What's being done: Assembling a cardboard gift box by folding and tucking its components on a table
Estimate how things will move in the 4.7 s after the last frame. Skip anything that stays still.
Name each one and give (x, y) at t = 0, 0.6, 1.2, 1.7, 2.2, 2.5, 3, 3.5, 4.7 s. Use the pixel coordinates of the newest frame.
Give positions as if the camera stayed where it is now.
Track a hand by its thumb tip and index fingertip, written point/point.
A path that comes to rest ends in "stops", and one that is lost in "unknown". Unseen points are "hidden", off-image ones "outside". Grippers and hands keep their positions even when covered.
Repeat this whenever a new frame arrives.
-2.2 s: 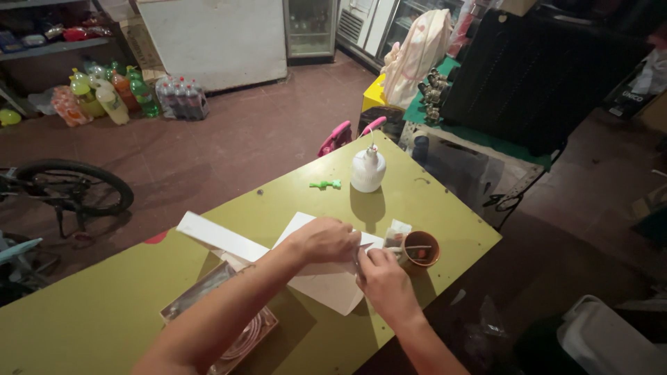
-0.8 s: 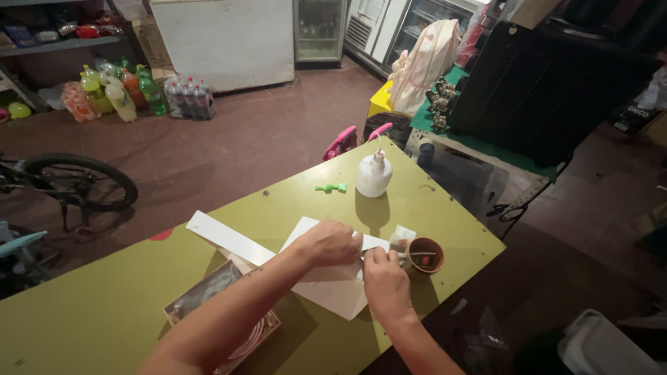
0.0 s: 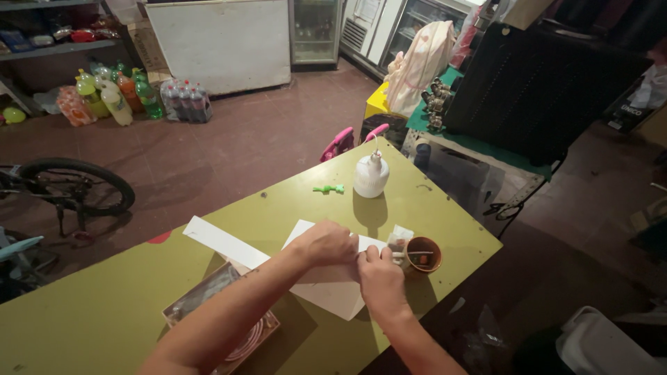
white cardboard gift box with window lid: (310, 273) (295, 248) (291, 253) (290, 255) (293, 245) (304, 216) (311, 260) (311, 255) (289, 275)
left hand: (350, 246)/(340, 249) (352, 280)/(343, 280) (351, 261)/(351, 280) (345, 260)/(342, 282) (327, 238)/(329, 232) (318, 235)/(326, 227) (305, 268)/(311, 269) (290, 304)/(306, 308) (282, 281)/(270, 272)
right hand: (370, 266)/(366, 262) (378, 265)/(373, 260) (369, 262)/(368, 262) (369, 260)/(367, 258) (390, 274)/(411, 246) (358, 322)/(397, 268) (340, 275)/(362, 233) (376, 260)/(368, 244) (326, 328)/(325, 300)

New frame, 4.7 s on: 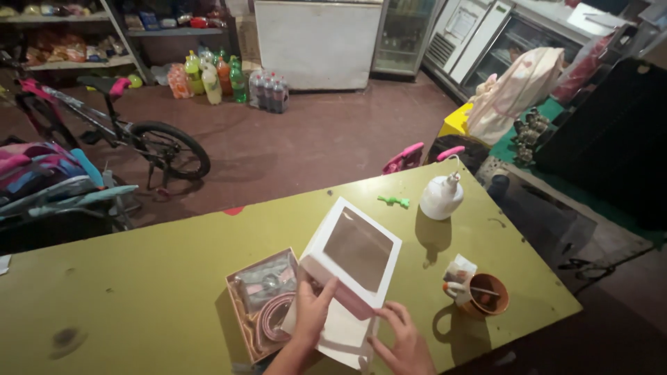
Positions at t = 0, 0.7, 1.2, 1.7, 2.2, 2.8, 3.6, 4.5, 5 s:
white cardboard gift box with window lid: (344, 276) (358, 267) (335, 267) (333, 270) (332, 270) (328, 269) stops
left hand: (338, 280)/(327, 268) (372, 317)/(401, 313) (397, 306)/(394, 303) (408, 306)/(394, 311) (409, 312)/(389, 319) (407, 311)/(387, 319) (400, 314)/(385, 322) stops
right hand: (369, 338)/(374, 311) (429, 320)/(425, 292) (433, 315)/(428, 304) (421, 323)/(422, 311) (415, 330)/(416, 321) (411, 327)/(414, 327) (410, 330)/(412, 329) (398, 329)/(406, 320) (395, 329)/(403, 324)

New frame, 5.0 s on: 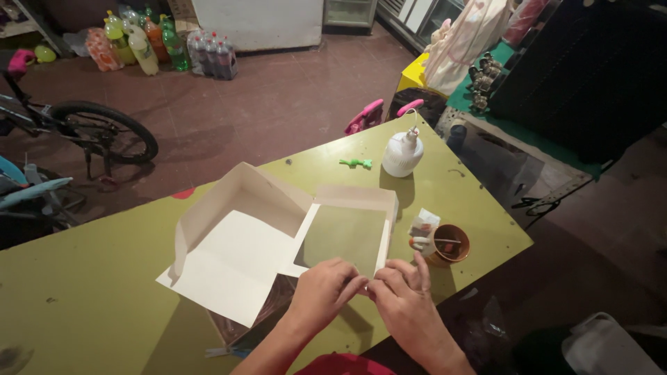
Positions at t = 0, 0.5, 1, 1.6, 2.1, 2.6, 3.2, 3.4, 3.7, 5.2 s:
white cardboard gift box with window lid: (289, 240) (288, 240) (288, 240) (287, 239) (287, 240) (280, 235) (287, 235) (291, 233) (293, 243) (320, 240)
left hand: (365, 279)/(352, 286) (364, 277)/(353, 285) (365, 279)/(353, 285) (363, 277)/(352, 285) (362, 276)/(350, 283) (352, 269)/(341, 275) (340, 282)/(339, 292) (339, 288)/(334, 297) (287, 261)/(272, 260) (318, 301)/(306, 281)
right hand: (365, 293)/(372, 286) (369, 293)/(374, 292) (370, 290)/(375, 289) (370, 291)/(374, 288) (368, 291)/(374, 291) (373, 294)/(373, 285) (372, 297)/(373, 296) (372, 295)/(381, 259) (392, 300)/(398, 270) (339, 279)/(338, 274)

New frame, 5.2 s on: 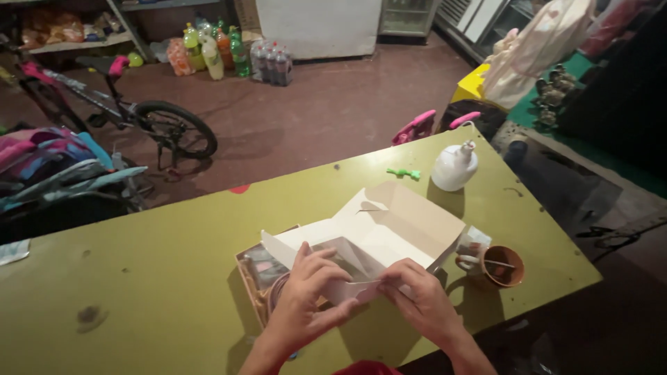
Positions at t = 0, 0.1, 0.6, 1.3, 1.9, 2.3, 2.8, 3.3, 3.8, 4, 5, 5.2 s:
white cardboard gift box with window lid: (365, 245) (364, 242) (366, 232) (374, 235) (373, 236) (368, 232) (374, 246) (401, 257) (368, 276) (371, 289) (343, 293) (341, 293)
left hand: (359, 304)/(348, 283) (350, 300)/(339, 283) (338, 293)/(340, 299) (349, 299)/(349, 292) (354, 299)/(349, 293) (350, 304)/(348, 291) (362, 299)/(352, 274) (364, 275)/(360, 248) (352, 222)/(372, 205) (378, 238)/(403, 222) (412, 268)/(429, 267) (414, 271)/(431, 271)
right hand: (381, 286)/(380, 281) (381, 281)/(373, 279) (368, 281)/(365, 276) (377, 282)/(375, 281) (372, 289)/(373, 279) (369, 289)/(373, 281) (378, 278)/(381, 273) (376, 294)/(373, 273) (433, 293)/(442, 284) (449, 279)/(471, 261) (450, 263)/(451, 252) (448, 266)/(449, 257)

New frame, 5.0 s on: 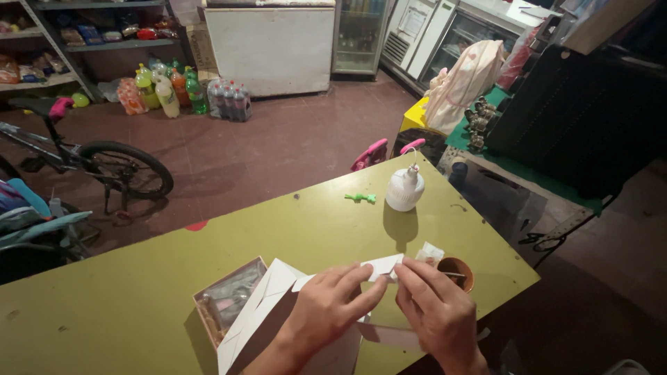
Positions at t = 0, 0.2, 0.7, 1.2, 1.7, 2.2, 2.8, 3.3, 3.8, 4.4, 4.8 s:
white cardboard gift box with window lid: (302, 318) (300, 319) (297, 319) (298, 319) (298, 318) (297, 315) (296, 316) (297, 316) (296, 317) (311, 320) (317, 324)
left hand: (367, 285)/(382, 282) (369, 288)/(383, 286) (374, 290)/(378, 290) (376, 289)/(378, 291) (374, 288)/(378, 291) (370, 286)/(373, 285) (370, 292)/(372, 292) (372, 291)/(372, 293) (371, 291)/(373, 294) (355, 282)/(360, 281) (366, 276)/(365, 282)
right hand: (399, 276)/(398, 265) (398, 279)/(398, 271) (396, 281)/(396, 270) (395, 280)/(395, 270) (392, 278)/(394, 268) (393, 282)/(393, 273) (391, 283)/(393, 275) (390, 279)/(390, 273) (387, 280)/(386, 273) (403, 275)/(400, 271) (398, 278)/(393, 279)

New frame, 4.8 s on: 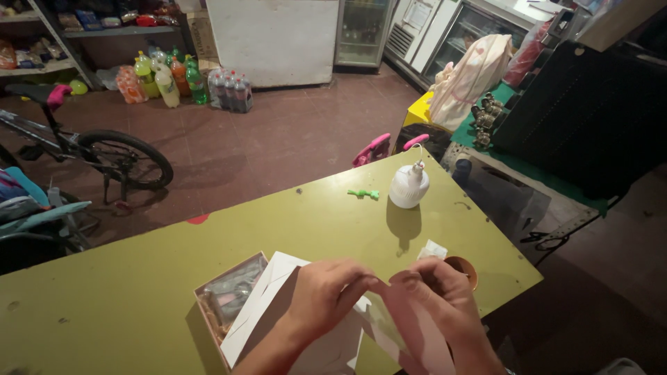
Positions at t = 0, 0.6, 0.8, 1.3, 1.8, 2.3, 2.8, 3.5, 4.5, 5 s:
white cardboard gift box with window lid: (323, 323) (334, 303) (322, 277) (286, 239) (282, 210) (289, 237) (285, 235) (284, 257) (278, 259) (274, 260)
left hand: (374, 276)/(372, 282) (315, 224)/(323, 227) (249, 197)/(259, 200) (131, 189)/(140, 219) (158, 210)/(163, 204) (187, 240)/(191, 239) (197, 270)/(188, 268) (336, 295)/(324, 295) (337, 301)/(334, 300) (337, 299)/(323, 303)
right hand: (405, 278)/(399, 279) (437, 316)/(431, 262) (473, 301)/(484, 256) (387, 311)/(413, 268) (349, 322)/(358, 280) (340, 312)/(339, 298) (348, 301)/(346, 300) (356, 306)/(348, 291) (352, 317)/(352, 310) (359, 315)/(355, 317)

